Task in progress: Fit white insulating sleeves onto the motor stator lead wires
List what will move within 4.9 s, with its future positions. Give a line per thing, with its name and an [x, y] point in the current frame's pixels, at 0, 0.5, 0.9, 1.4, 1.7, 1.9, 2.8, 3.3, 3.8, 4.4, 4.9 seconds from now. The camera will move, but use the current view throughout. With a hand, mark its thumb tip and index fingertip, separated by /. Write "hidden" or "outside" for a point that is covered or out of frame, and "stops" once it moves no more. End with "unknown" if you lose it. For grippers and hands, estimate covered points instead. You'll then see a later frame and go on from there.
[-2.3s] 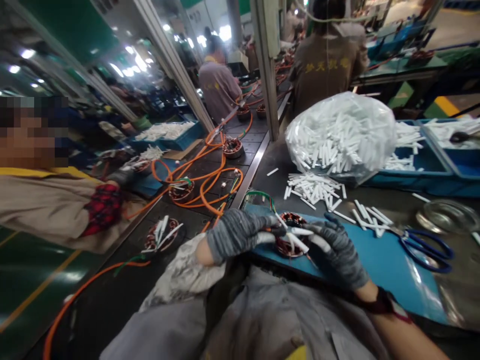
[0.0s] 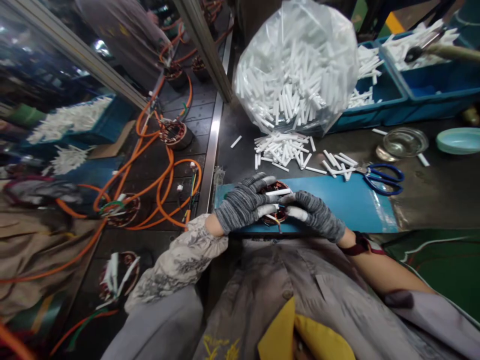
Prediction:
copper-wound stator with orange cable: [275, 203] [273, 204] [278, 204] [269, 193] [270, 192] [269, 192] [265, 195] stops
white insulating sleeve: hidden hidden hidden hidden hidden [329, 157] [315, 186] [305, 206] [303, 200] [319, 233] [283, 205]
left hand: [273, 207]/[281, 196] [269, 208]/[277, 209] [285, 211]/[291, 198] [261, 174]/[261, 162] [268, 217]/[267, 184] [273, 208]/[276, 187] [279, 209]/[275, 187] [275, 208]/[276, 188] [280, 210]/[280, 191] stops
right hand: [286, 210]/[278, 202] [276, 210]/[275, 211] [288, 208]/[287, 200] [325, 167]/[329, 161] [326, 165]/[328, 162] [323, 162]/[324, 159] [299, 205]/[294, 195] [291, 206]/[289, 199] [297, 198]/[290, 193] [291, 228]/[291, 225] [291, 204]/[294, 204]

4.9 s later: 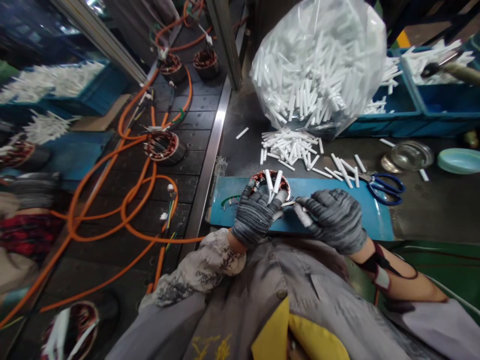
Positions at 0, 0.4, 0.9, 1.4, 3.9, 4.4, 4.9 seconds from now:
copper-wound stator with orange cable: [269, 192] [270, 190] [271, 190] [272, 189] [14, 316] [48, 337] [48, 337]
copper-wound stator with orange cable: [162, 146] [162, 146] [162, 146] [162, 146] [162, 146] [138, 182] [237, 194]
left hand: [281, 207]/[284, 192] [282, 209]/[283, 196] [282, 208]/[283, 195] [274, 207]/[280, 205] [106, 261]/[68, 262] [182, 174]/[170, 179] [256, 206]/[253, 175]
right hand: [298, 204]/[299, 204] [306, 203]/[314, 232] [294, 212]/[290, 210] [312, 199]/[305, 197] unknown

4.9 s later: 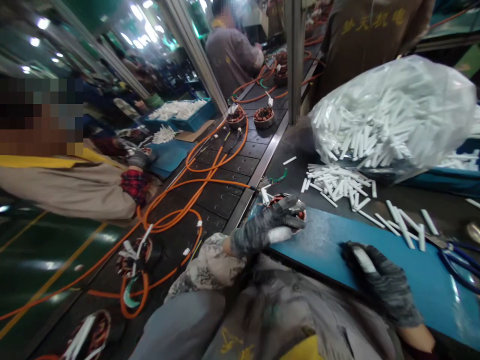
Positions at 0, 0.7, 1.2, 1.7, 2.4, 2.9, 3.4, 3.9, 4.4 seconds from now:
copper-wound stator with orange cable: [287, 213] [299, 226] [322, 230] [317, 229] [320, 229] [325, 229] [328, 228] [323, 228] [323, 228]
left hand: [292, 229]/[295, 200] [270, 228]/[265, 215] [314, 224]/[317, 211] [303, 220]/[298, 214] [303, 223]/[300, 219] [316, 231]/[303, 228] [313, 218]/[310, 209] [304, 232]/[315, 225] [303, 230]/[314, 225]
right hand: [351, 251]/[348, 247] [311, 233]/[297, 224] [336, 240]/[329, 222] [324, 222]/[316, 224] [313, 228]/[310, 230] [317, 230]/[312, 221] [327, 247]/[313, 227] [319, 240]/[309, 228] [315, 237]/[301, 225]

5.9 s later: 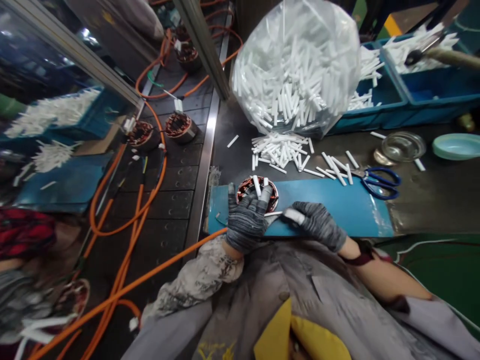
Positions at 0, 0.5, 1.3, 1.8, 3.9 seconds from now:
copper-wound stator with orange cable: [257, 197] [259, 198] [257, 199] [256, 199] [94, 243]
copper-wound stator with orange cable: [179, 127] [179, 127] [179, 127] [179, 127] [205, 206]
white insulating sleeve: hidden [325, 158] [305, 196] [282, 208] hidden
left hand: [276, 213]/[271, 187] [271, 210]/[277, 204] [273, 209]/[279, 205] [269, 212]/[276, 208] [225, 217]/[223, 197]
right hand: [282, 212]/[284, 224] [309, 173]/[310, 169] [303, 199]/[300, 192] [279, 196]/[290, 218] [293, 212]/[291, 205]

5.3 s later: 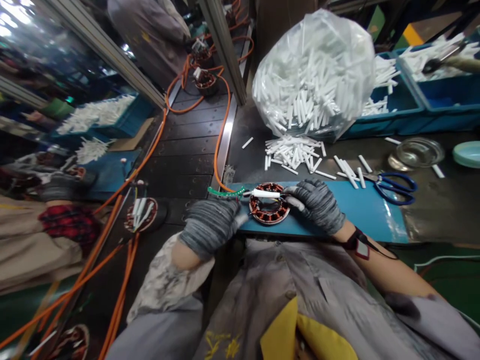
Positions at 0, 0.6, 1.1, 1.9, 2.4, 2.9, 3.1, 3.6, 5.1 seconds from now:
left hand: [249, 214]/[244, 212] [273, 193]/[272, 193] [269, 195]/[272, 195] [275, 202]/[274, 204] [276, 202]/[272, 204] [291, 206]/[279, 200] [278, 206]/[274, 204] [285, 190]/[279, 181] [295, 210]/[301, 202]
right hand: [285, 198]/[282, 192] [288, 192]/[295, 206] [285, 203]/[274, 192] [275, 205]/[270, 201] [275, 205]/[273, 203] [294, 205]/[291, 197] [291, 215]/[279, 206] [284, 197]/[279, 193] [288, 187]/[282, 186]

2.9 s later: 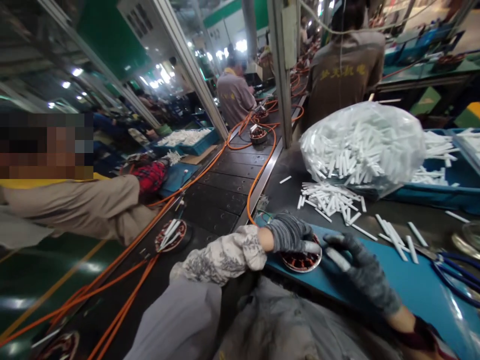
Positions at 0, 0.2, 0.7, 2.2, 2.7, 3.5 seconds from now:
copper-wound stator with orange cable: [301, 250] [299, 249] [303, 248] [305, 244] [304, 239] [312, 248]
left hand: [321, 251]/[308, 241] [307, 247]/[302, 244] [317, 233]/[312, 222] [326, 258]/[333, 251] [326, 284]/[331, 278] [316, 238]/[311, 222]
right hand: [324, 251]/[323, 242] [320, 262]/[309, 247] [316, 240]/[309, 234] [321, 231]/[314, 228] [322, 228]/[310, 229] [322, 234]/[312, 230]

